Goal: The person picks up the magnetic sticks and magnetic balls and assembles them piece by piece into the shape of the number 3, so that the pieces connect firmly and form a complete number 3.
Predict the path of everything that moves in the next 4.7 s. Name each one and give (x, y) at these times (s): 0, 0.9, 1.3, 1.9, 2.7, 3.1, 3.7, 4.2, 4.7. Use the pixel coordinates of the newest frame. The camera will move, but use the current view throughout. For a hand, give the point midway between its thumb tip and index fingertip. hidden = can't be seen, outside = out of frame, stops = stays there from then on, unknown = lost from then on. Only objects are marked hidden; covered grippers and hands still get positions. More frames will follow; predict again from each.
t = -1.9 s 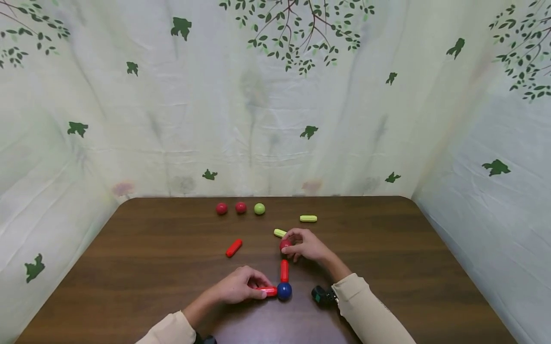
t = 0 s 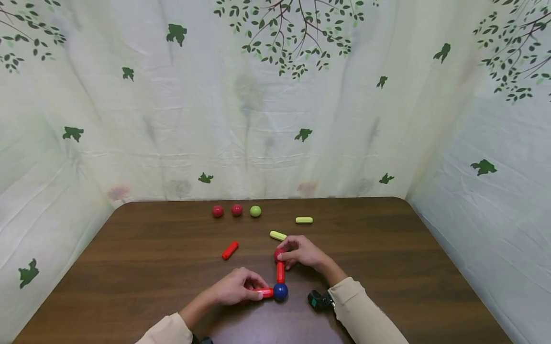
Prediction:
right hand: (270, 255) (276, 243) (275, 233) (267, 235) (268, 233) (271, 228) (273, 231) (270, 236) (268, 238)

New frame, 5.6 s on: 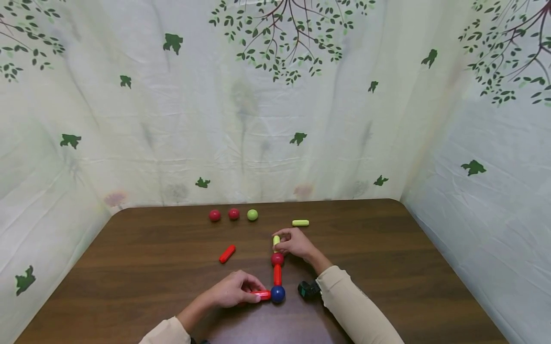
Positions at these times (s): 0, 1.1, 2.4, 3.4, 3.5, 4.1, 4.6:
green magnetic ball: (252, 215) (252, 215) (252, 215) (262, 219) (264, 220) (276, 223) (280, 227)
right hand: (265, 243) (265, 242) (248, 214) (254, 221) (256, 220) (268, 223) (272, 226)

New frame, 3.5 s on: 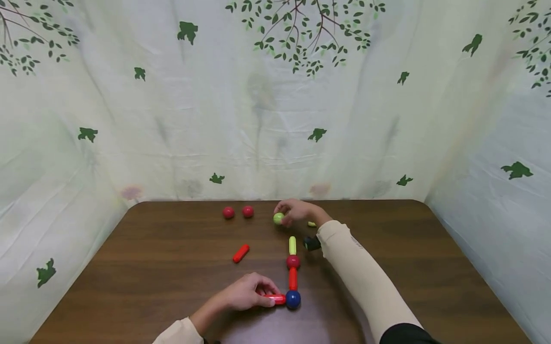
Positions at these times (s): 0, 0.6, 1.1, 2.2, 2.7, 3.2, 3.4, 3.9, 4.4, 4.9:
green magnetic ball: (279, 219) (292, 222) (295, 227) (292, 231) stops
right hand: (270, 219) (283, 222) (287, 225) (283, 228) stops

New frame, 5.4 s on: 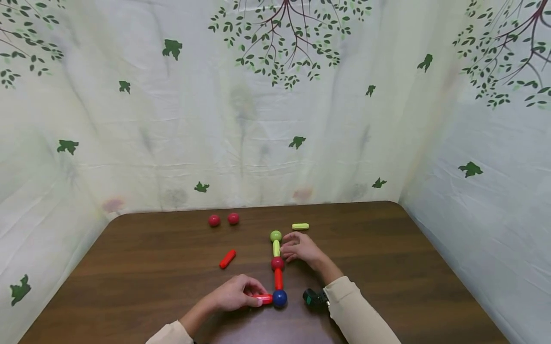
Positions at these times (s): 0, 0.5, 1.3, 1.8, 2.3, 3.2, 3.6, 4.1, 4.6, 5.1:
red magnetic stick: (227, 259) (227, 259) (227, 259) (227, 259) (227, 259) (227, 259) (228, 257) (229, 257) (235, 251) (243, 240)
left hand: (258, 300) (258, 300) (257, 300) (258, 300) (255, 296) (224, 255) (222, 257) (223, 258) (228, 252) (237, 241)

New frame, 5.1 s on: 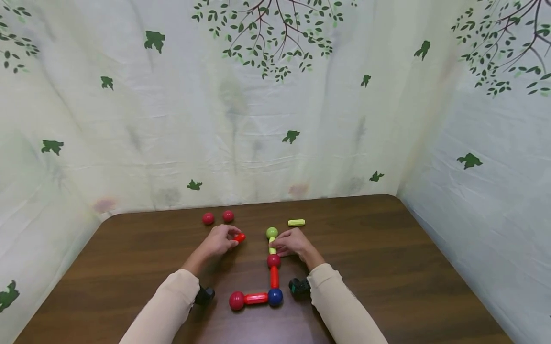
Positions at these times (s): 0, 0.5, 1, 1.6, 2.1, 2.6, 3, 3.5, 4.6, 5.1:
red magnetic stick: (238, 238) (251, 230) (255, 233) stops
red magnetic ball: (208, 219) (208, 219) (208, 219) (208, 219) (208, 219) (208, 219) (208, 219) (207, 221) (210, 236) (222, 241)
left hand: (231, 239) (245, 232) (249, 234) (252, 235) (250, 233) (208, 219) (202, 216) (203, 221) (206, 237) (218, 242)

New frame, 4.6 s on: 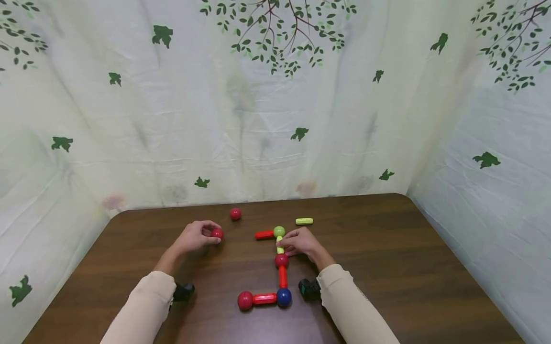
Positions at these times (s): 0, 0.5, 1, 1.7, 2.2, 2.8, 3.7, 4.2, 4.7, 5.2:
red magnetic ball: (217, 234) (229, 239) (238, 237) (246, 234) (249, 235) (249, 234) (249, 235) hidden hidden hidden
left hand: (213, 235) (225, 240) (233, 237) (240, 235) (242, 234) (243, 234) (251, 220) (280, 213) (290, 219) (288, 220)

